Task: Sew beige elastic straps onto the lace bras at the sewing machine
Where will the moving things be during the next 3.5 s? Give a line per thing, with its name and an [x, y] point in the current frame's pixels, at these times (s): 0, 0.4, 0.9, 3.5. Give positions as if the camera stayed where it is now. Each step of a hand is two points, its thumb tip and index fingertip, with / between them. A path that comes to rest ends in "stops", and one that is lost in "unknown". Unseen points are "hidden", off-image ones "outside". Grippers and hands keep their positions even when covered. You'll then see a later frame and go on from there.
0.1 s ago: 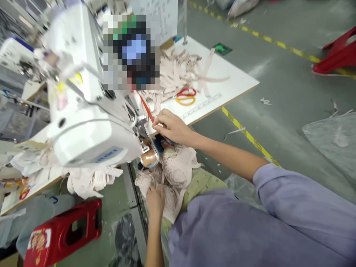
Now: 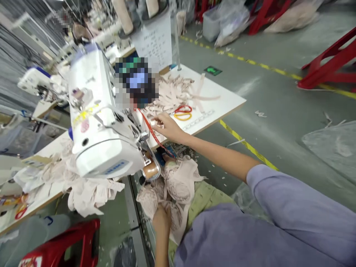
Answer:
beige lace bra: [170, 191] [169, 194] [168, 200] [161, 173]
left hand: [166, 205]/[162, 203] [161, 206]/[160, 215] [162, 209]/[164, 211] [146, 179]/[142, 174]
right hand: [152, 125]/[152, 119] [140, 90]/[145, 78] [158, 131]/[159, 132] [145, 148]/[141, 147]

